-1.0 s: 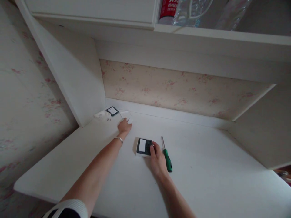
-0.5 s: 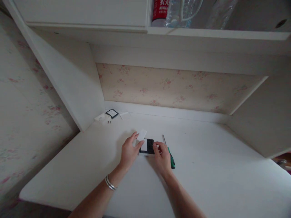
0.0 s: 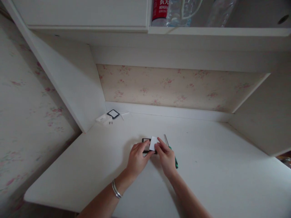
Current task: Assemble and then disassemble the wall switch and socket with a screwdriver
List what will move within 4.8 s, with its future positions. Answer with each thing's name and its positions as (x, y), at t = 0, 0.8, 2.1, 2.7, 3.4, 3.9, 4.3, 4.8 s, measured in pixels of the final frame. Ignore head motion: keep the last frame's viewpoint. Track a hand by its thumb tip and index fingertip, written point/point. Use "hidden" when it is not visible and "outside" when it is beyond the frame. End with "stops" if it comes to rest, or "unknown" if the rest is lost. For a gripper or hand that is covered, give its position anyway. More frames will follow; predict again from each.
left hand: (153, 152)/(150, 141) (147, 151)/(146, 138) (146, 149)/(146, 138) (147, 150)/(146, 139) (146, 148)/(146, 138) (146, 147)/(147, 139) (145, 149)/(143, 137) (146, 149)/(144, 137)
right hand: (156, 145)/(157, 139) (158, 144)/(158, 140) (151, 147)/(152, 141) (151, 147)/(150, 142) (154, 147)/(153, 141) (154, 148)/(151, 142) (155, 149)/(155, 143) (155, 149)/(156, 142)

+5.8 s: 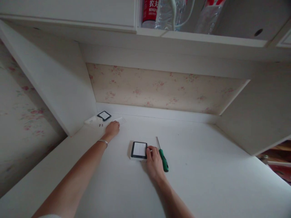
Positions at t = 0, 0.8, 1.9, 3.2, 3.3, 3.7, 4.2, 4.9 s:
white square switch cover frame: (118, 121) (138, 152) (140, 147) (136, 151) stops
left hand: (118, 126)/(119, 127) (130, 141)/(132, 142) (138, 152)/(134, 140) (131, 148)/(132, 145) (131, 148)/(133, 144) (133, 152)/(133, 141) (133, 158)/(132, 140) (133, 158)/(132, 141)
right hand: (149, 149)/(147, 149) (149, 150)/(145, 149) (149, 151)/(148, 145) (142, 157)/(143, 148) stops

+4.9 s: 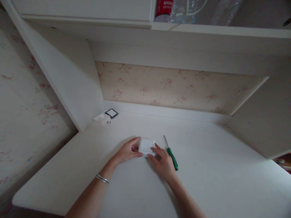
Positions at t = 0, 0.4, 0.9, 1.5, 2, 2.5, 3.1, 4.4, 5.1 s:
left hand: (142, 155)/(140, 138) (142, 156)/(141, 138) (142, 156)/(141, 138) (143, 156)/(143, 138) (143, 153)/(144, 138) (143, 154)/(144, 138) (142, 150)/(143, 139) (140, 145)/(143, 139) (145, 157)/(144, 139)

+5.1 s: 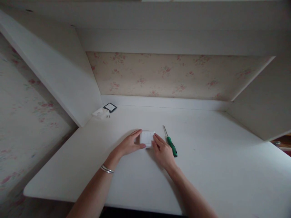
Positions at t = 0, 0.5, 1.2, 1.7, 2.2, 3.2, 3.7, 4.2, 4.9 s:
wall switch body with black plate and white box: (147, 140) (146, 141) (147, 141) (147, 141) (147, 141) (147, 141) (147, 141) (147, 142) (155, 146)
white switch rocker: (150, 137) (150, 137) (150, 137) (150, 137) (150, 137) (150, 137) (149, 139) (151, 140) (161, 141)
white square switch cover frame: (147, 138) (146, 139) (147, 139) (147, 139) (147, 139) (147, 139) (147, 140) (149, 141) (159, 141)
left hand: (145, 146)/(143, 130) (145, 146)/(143, 131) (145, 150)/(144, 131) (145, 149)/(144, 131) (145, 149)/(143, 132) (145, 149)/(143, 131) (143, 151)/(141, 129) (147, 151)/(143, 129) (157, 157)/(151, 134)
right hand: (154, 142)/(152, 135) (154, 142)/(153, 135) (155, 138)/(153, 132) (155, 138)/(152, 132) (155, 139)/(153, 132) (155, 138)/(152, 132) (146, 147)/(152, 135) (146, 148)/(154, 133) (158, 148)/(161, 135)

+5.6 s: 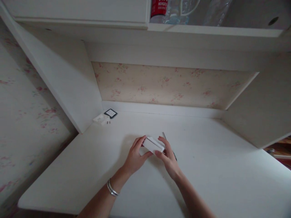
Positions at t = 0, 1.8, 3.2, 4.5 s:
wall switch body with black plate and white box: (153, 147) (213, 138) stops
white switch rocker: (156, 143) (215, 135) stops
white square switch cover frame: (155, 142) (213, 135) stops
white socket mounting box: (100, 119) (100, 119) (110, 118) (147, 149)
left hand: (151, 152)/(146, 136) (148, 152)/(150, 144) (106, 125)/(107, 123) (133, 150)/(140, 147)

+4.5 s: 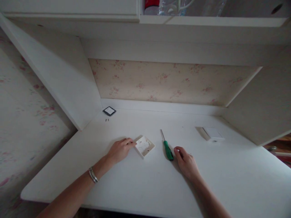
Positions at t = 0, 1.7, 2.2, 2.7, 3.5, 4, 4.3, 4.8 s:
black-edged white socket plate: (109, 111) (110, 110) (111, 110) (112, 109) (144, 135) (146, 139) (147, 142) (147, 143)
left hand: (130, 146)/(137, 144) (112, 112)/(110, 113) (113, 111)/(111, 111) (113, 108)/(112, 109) (140, 136)/(142, 140) (138, 137)/(139, 136) (143, 146)/(141, 135) (144, 155)/(142, 136)
right hand: (176, 150)/(174, 150) (177, 148)/(175, 149) (178, 148)/(176, 151) (179, 148)/(177, 151) (155, 134)/(152, 132) (153, 138)/(151, 136) (154, 139)/(153, 137) (154, 142)/(152, 139)

